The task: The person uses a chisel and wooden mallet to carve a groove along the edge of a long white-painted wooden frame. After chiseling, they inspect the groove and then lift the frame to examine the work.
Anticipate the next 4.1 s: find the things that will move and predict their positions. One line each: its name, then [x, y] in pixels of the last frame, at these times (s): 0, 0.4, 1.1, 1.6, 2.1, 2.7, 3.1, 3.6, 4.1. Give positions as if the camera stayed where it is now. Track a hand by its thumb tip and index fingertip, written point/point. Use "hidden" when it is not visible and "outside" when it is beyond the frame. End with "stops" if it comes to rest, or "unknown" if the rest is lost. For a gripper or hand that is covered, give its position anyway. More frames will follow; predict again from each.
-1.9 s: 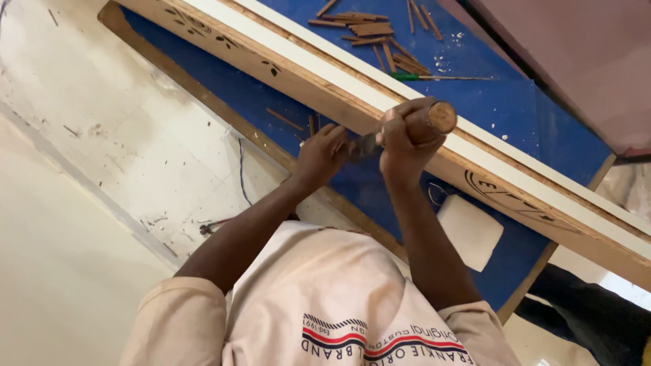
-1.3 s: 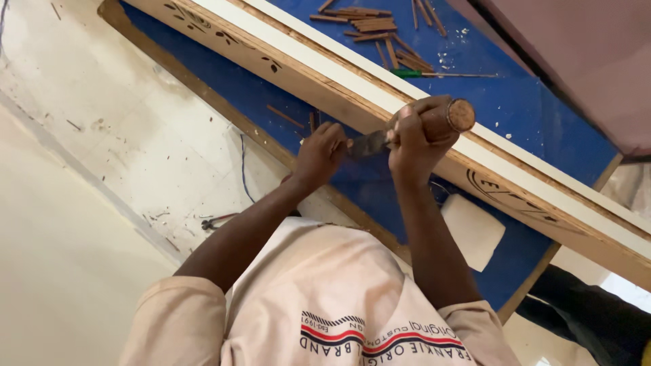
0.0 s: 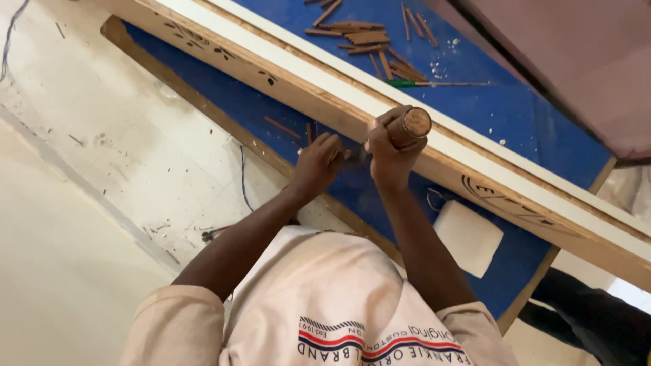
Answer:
wooden-handled chisel: [387, 139] [389, 141] [387, 146] [402, 151] [398, 154] [402, 155] [407, 155] [377, 153] [392, 154]
thin brown wooden stick: [344, 155] [345, 156] [342, 155] [278, 132] [274, 124] stops
thin brown wooden stick: hidden hidden hidden hidden hidden [326, 157] [325, 146] [340, 142] [347, 135]
left hand: [346, 153]/[335, 152] [349, 154]/[335, 154] [344, 152]/[342, 149] [263, 121]/[263, 118] [251, 103]/[245, 105] [322, 129]/[335, 130] [307, 125]/[323, 124] [315, 115]/[331, 119] [326, 131]/[339, 122]
right hand: [374, 122]/[385, 120] [375, 125]/[385, 126] [377, 129]/[387, 131] [398, 135]/[410, 133] [395, 139]/[408, 135] [394, 142]/[407, 140] [394, 141]/[408, 141] [353, 156]/[363, 149] [367, 150]/[380, 145]

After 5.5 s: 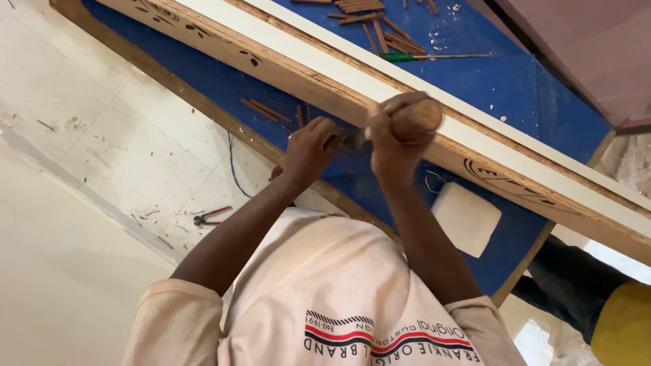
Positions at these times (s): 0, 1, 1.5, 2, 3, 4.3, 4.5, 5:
right hand: [373, 110]/[399, 101] [368, 110]/[384, 109] [360, 108]/[377, 109] [365, 115]/[381, 118] [362, 111]/[380, 112] [362, 120]/[377, 121] [365, 117]/[380, 119] [363, 113]/[380, 115]

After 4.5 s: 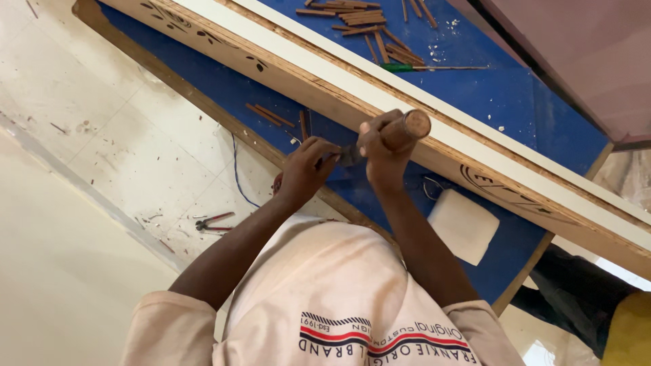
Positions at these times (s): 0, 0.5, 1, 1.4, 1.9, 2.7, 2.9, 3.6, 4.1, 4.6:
right hand: [363, 127]/[376, 130] [360, 122]/[376, 125] [360, 126]/[374, 128] [370, 124]/[385, 128] [362, 124]/[377, 128] [370, 128]/[385, 132] [369, 127]/[383, 132] [361, 131]/[375, 133] [363, 135]/[377, 138] [369, 139]/[382, 141]

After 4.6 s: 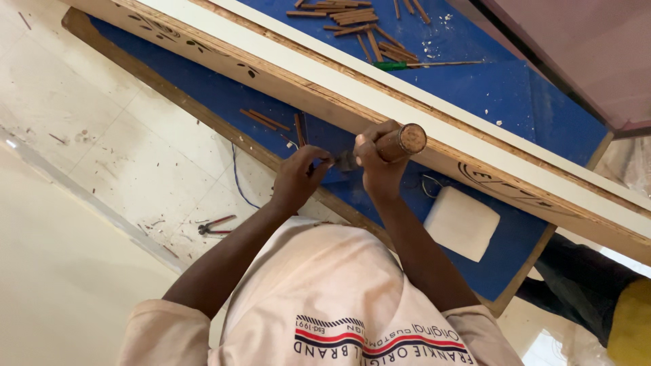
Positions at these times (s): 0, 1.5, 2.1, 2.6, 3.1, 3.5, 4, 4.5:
wooden-handled chisel: [378, 150] [375, 154] [378, 154] [378, 157] [383, 156] [383, 156] [386, 153] [396, 143]
thin brown wooden stick: [325, 163] [327, 171] [264, 131] [259, 136] [254, 141] stops
left hand: [329, 165]/[326, 158] [337, 166]/[332, 163] [264, 124]/[261, 123] [279, 141]/[276, 115] [324, 150]/[324, 143] [330, 150]/[330, 136] [336, 153]/[333, 152] [340, 150]/[337, 147]
right hand: [359, 139]/[372, 141] [354, 146]/[365, 145] [356, 143]/[368, 145] [358, 145]/[370, 147] [370, 144]/[378, 147] [368, 143]/[377, 145] [372, 138]/[381, 140] [383, 127]/[398, 127]

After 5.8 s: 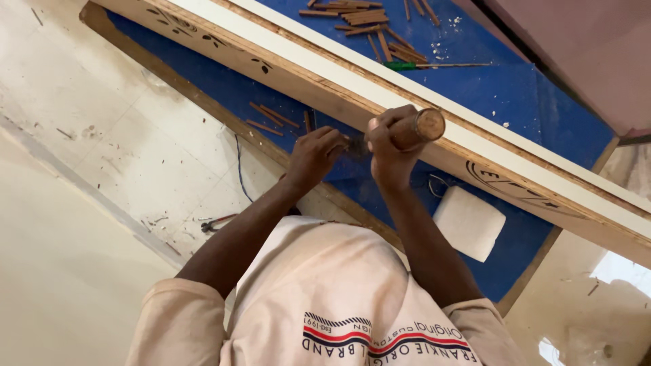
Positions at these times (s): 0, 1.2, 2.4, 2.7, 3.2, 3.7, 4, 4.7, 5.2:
wooden-handled chisel: [393, 136] [384, 140] [400, 141] [397, 141] [394, 140] [392, 143] [392, 142] [410, 136] [408, 138]
right hand: [372, 121]/[388, 122] [364, 129]/[377, 131] [383, 128]/[396, 130] [379, 127]/[393, 130] [376, 125]/[390, 129] [377, 127]/[388, 131] [375, 127]/[387, 131] [394, 120]/[409, 119] [392, 123]/[407, 124]

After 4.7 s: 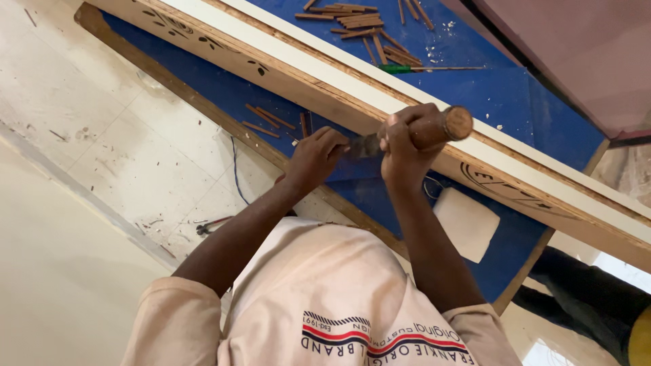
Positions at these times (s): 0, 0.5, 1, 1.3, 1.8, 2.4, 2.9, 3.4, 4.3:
wooden-handled chisel: [407, 135] [404, 137] [404, 139] [399, 142] [394, 138] [392, 142] [408, 166] [413, 197] [388, 188]
thin brown wooden stick: [343, 149] [341, 148] [342, 151] [342, 154] [342, 154] [341, 154] [314, 130] [252, 133] hidden
left hand: [347, 147]/[343, 144] [344, 143]/[343, 142] [346, 149]/[343, 148] [346, 148]/[343, 147] [345, 151]/[343, 149] [343, 152]/[342, 150] [300, 118]/[299, 119] [249, 120]/[247, 107] [281, 135]/[283, 128]
right hand: [391, 120]/[405, 119] [389, 122]/[403, 123] [387, 125]/[400, 128] [382, 129]/[394, 130] [381, 123]/[389, 127] [379, 130]/[389, 132] [400, 158]/[405, 156] [463, 209]/[443, 202] [418, 213]/[416, 208]

